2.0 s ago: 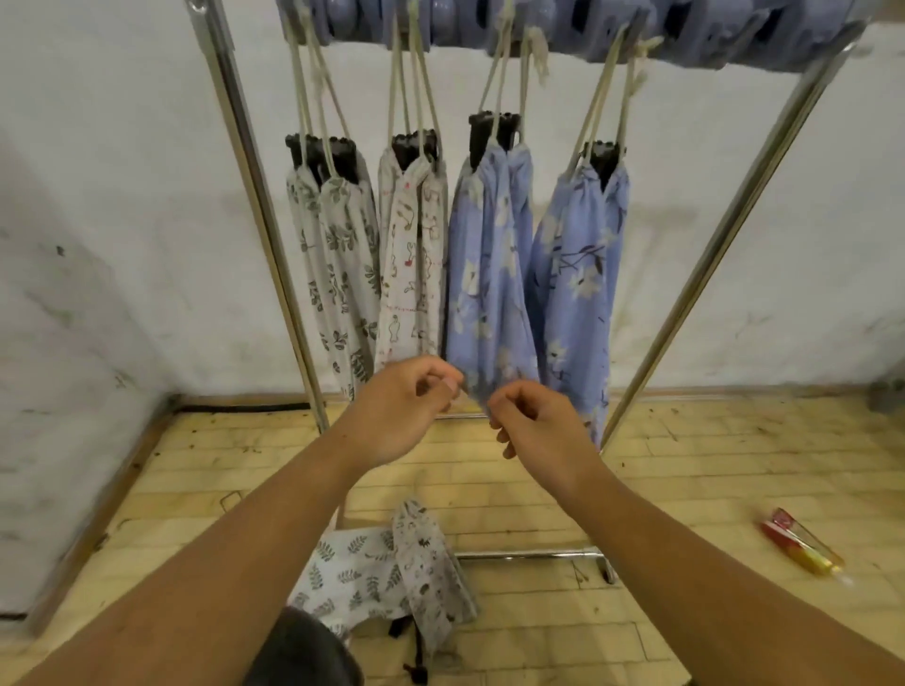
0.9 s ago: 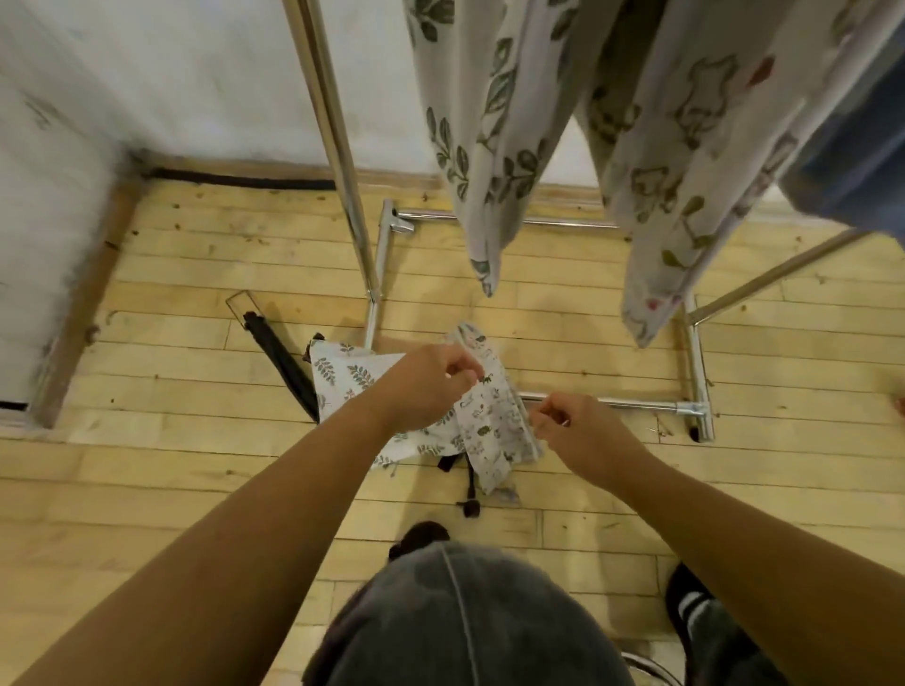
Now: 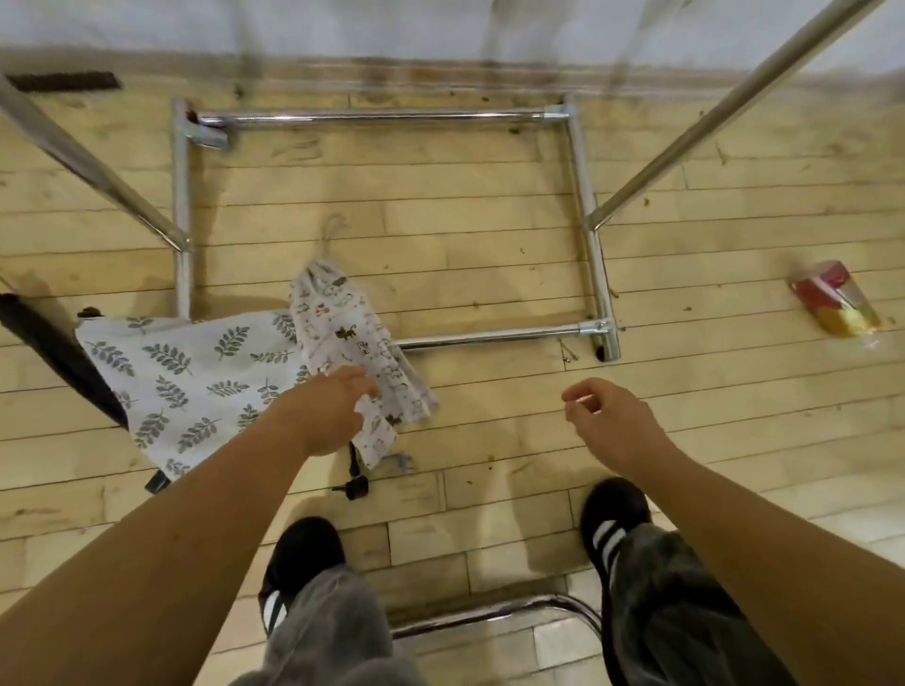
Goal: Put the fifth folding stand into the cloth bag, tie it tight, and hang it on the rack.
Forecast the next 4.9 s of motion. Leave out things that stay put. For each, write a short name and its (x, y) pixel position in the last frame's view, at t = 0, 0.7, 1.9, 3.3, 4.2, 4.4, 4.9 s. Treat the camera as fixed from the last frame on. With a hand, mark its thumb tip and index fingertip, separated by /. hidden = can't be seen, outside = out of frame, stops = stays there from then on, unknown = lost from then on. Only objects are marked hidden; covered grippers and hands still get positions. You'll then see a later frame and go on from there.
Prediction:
cream cartoon-print drawstring bag: (359, 354) (367, 354) (374, 353) (369, 366) (499, 358) (578, 369) (566, 375)
left hand: (353, 414)/(377, 390) (386, 391)/(384, 385) (401, 395)/(396, 391) (342, 364)/(356, 355) (539, 403)/(560, 327) (572, 506)/(772, 431) (553, 524)/(654, 455)
right hand: (566, 401)/(561, 397) (568, 368)/(566, 353) (557, 362)/(556, 363) (530, 372)/(528, 382) (777, 358)/(709, 356) (799, 372)/(723, 388) (699, 247)/(590, 315)

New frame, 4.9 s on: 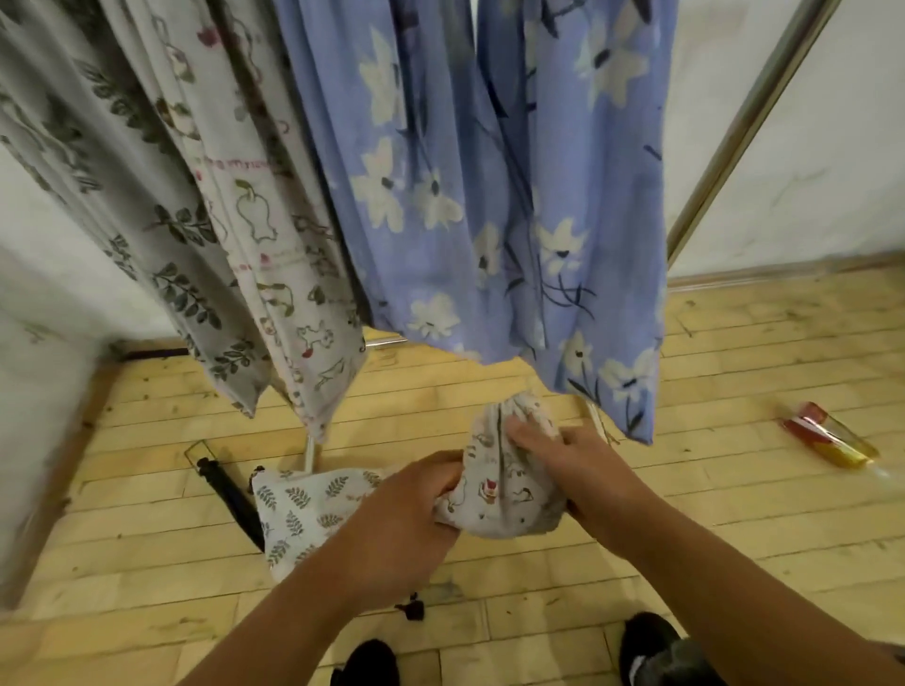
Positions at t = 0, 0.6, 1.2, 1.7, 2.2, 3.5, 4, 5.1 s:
cream cartoon-print drawstring bag: (503, 474) (479, 478) (488, 461) (470, 469) (473, 456) (504, 469) (506, 459) (490, 472)
left hand: (464, 509)/(499, 485) (466, 438)/(468, 446) (489, 447)/(477, 431) (459, 411)/(471, 425) (454, 409)/(458, 415) (486, 414)/(490, 404) (438, 441)/(467, 459) (476, 486)/(483, 386)
right hand: (503, 413)/(502, 442) (488, 493)/(472, 478) (506, 464)/(509, 448) (483, 447)/(473, 448) (526, 412)/(530, 432) (493, 430)/(494, 452) (543, 414)/(555, 427) (512, 431)/(486, 409)

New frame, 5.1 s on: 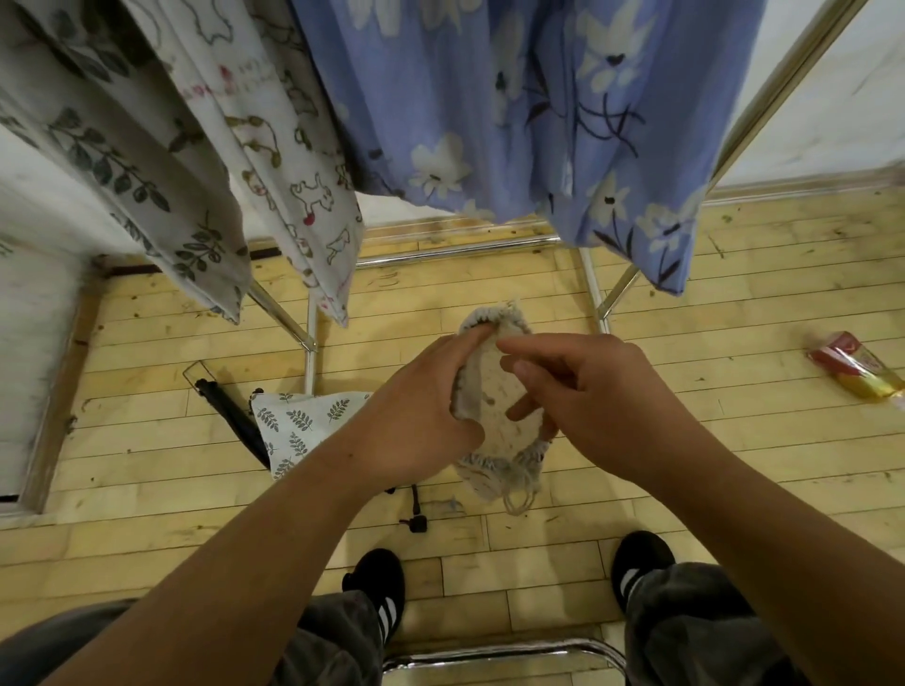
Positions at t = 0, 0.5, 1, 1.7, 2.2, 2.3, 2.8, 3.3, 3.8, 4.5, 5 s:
cream cartoon-print drawstring bag: (498, 410) (506, 403) (512, 435) (411, 444) (320, 455) (314, 454) (274, 452) (282, 450) (299, 446) (367, 476) (441, 514)
black pump-like folding stand: (243, 427) (243, 427) (243, 427) (243, 427) (243, 427) (243, 427) (241, 439) (243, 437) (206, 420) (170, 396) (177, 447)
left hand: (482, 424)/(492, 314) (483, 429)/(510, 320) (421, 400)/(456, 373) (291, 404)/(307, 389) (209, 476)/(219, 459) (220, 479)/(222, 465) (258, 445)/(256, 436) (261, 433)/(260, 448) (227, 440)/(228, 418) (180, 419)/(197, 390) (182, 486)/(207, 454)
right hand: (525, 367)/(496, 341) (520, 389)/(539, 321) (532, 375)/(529, 396) (414, 366)/(408, 380) (308, 375)/(320, 397) (304, 378)/(315, 404) (286, 400)/(289, 427) (299, 404)/(296, 430) (317, 392)/(316, 421) (397, 398)/(395, 436) (480, 411)/(476, 446)

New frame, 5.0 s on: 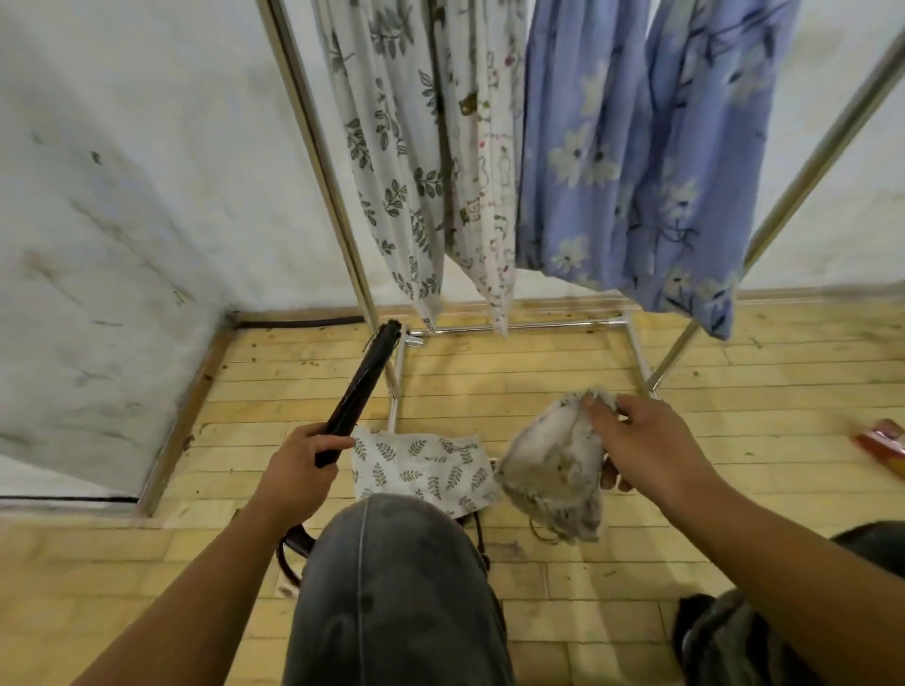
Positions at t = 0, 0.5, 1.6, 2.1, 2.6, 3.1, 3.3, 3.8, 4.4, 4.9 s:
cream cartoon-print drawstring bag: (556, 467) (609, 477) (725, 607) (682, 607) (674, 617) (682, 621) (682, 622) (689, 632) (667, 634) (669, 634)
black pump-like folding stand: (339, 429) (410, 396) (545, 511) (481, 498) (436, 495) (421, 508) (429, 517) (434, 534) (444, 521) (434, 505)
left hand: (336, 461)/(356, 439) (387, 422)/(423, 417) (500, 540)/(530, 472) (533, 532)/(516, 492) (530, 542)/(509, 506) (514, 542)/(502, 507) (533, 561)/(517, 524) (531, 568)/(520, 540) (531, 558)/(517, 531) (519, 545)/(501, 515)
right hand: (588, 391)/(581, 421) (645, 400)/(637, 439) (754, 521)/(743, 534) (747, 551)/(741, 563) (725, 555)/(726, 566) (741, 558)/(736, 561) (744, 558)/(738, 563) (745, 560)/(738, 568) (722, 560)/(714, 566) (707, 561)/(700, 565)

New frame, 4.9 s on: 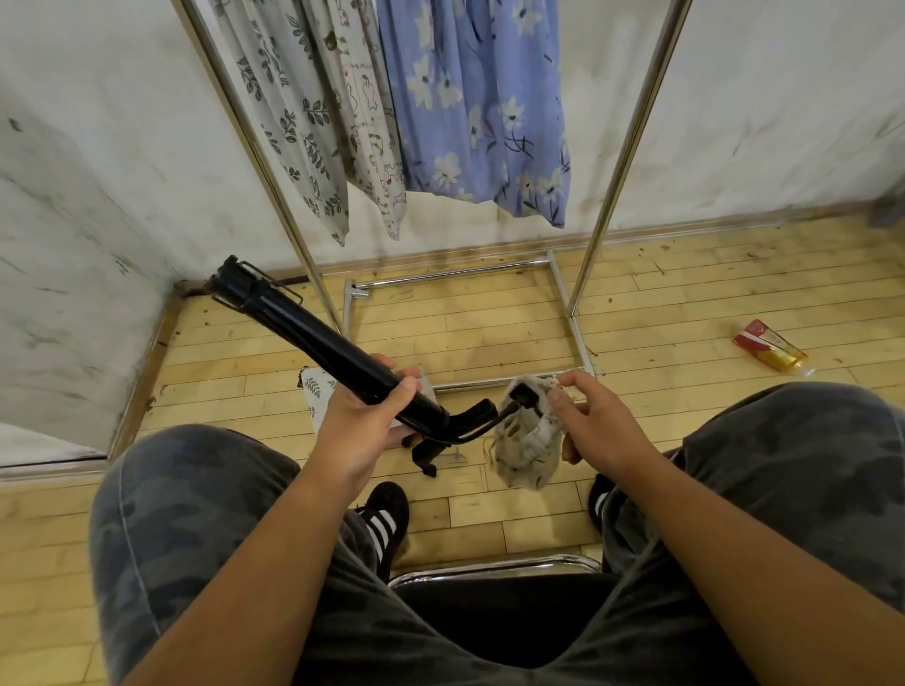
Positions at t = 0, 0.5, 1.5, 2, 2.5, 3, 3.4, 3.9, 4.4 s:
cream cartoon-print drawstring bag: (527, 441) (531, 465) (517, 443) (523, 457) (517, 445) (512, 434) (509, 457) stops
black pump-like folding stand: (344, 361) (357, 364) (408, 362) (454, 372) (488, 392) (542, 355) (558, 331) (545, 335) (556, 339)
left hand: (412, 387)/(401, 372) (425, 385)/(414, 370) (473, 411)/(450, 380) (517, 437)/(491, 399) (524, 455)/(504, 403) (491, 468)/(491, 402) (501, 486)/(501, 417) (502, 474)/(502, 452) (498, 466)/(487, 474)
right hand: (553, 389)/(548, 391) (532, 406)/(527, 412) (515, 418)/(503, 406) (485, 457)/(474, 413) (495, 467)/(477, 423) (502, 432)/(498, 403) (507, 414)/(502, 395) stops

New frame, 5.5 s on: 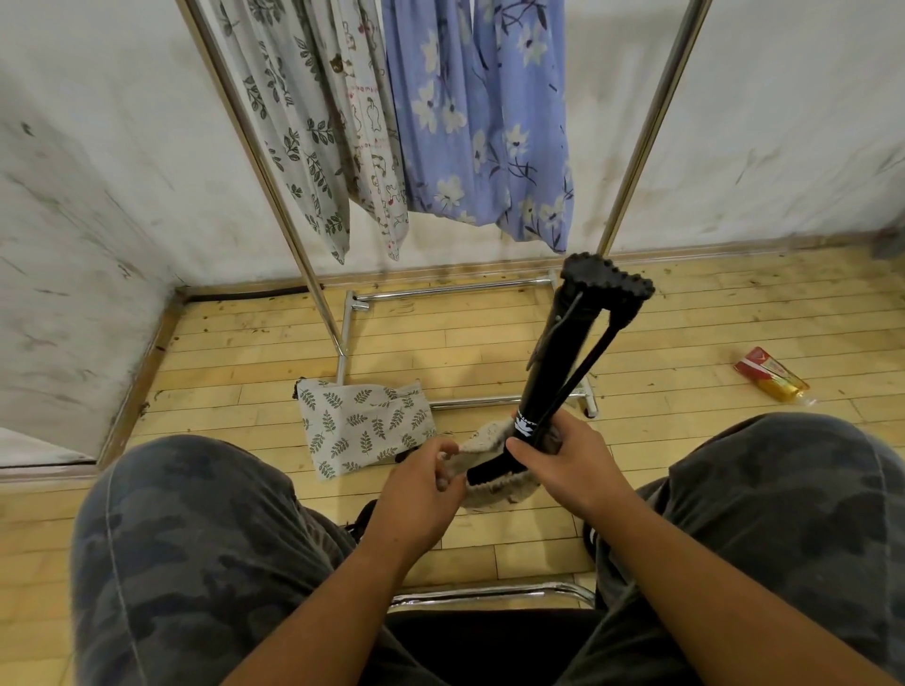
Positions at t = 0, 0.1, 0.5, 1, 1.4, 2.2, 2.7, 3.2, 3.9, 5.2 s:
cream cartoon-print drawstring bag: (492, 470) (488, 466) (482, 465) (482, 462) (482, 466) (468, 473) (468, 484) (471, 499) (464, 511) (488, 486)
black pump-like folding stand: (552, 376) (548, 376) (541, 404) (560, 395) (567, 389) (558, 445) (550, 439) (498, 439) (486, 454) (458, 446)
left hand: (463, 470)/(460, 445) (460, 474)/(452, 433) (457, 477)/(464, 478) (432, 441)/(441, 445) (440, 436)/(444, 436) (498, 492)/(496, 448) (500, 489)/(498, 443) (487, 474)/(475, 453) (467, 478)/(454, 453) (484, 475)/(473, 455)
right hand: (511, 440)/(513, 414) (510, 442)/(510, 417) (503, 454)/(503, 424) (512, 446)/(509, 417) (517, 452)/(509, 430) (499, 486)/(477, 458) (494, 485)/(472, 455) (493, 464)/(478, 431) (473, 487)/(460, 455) (525, 440)/(514, 404)

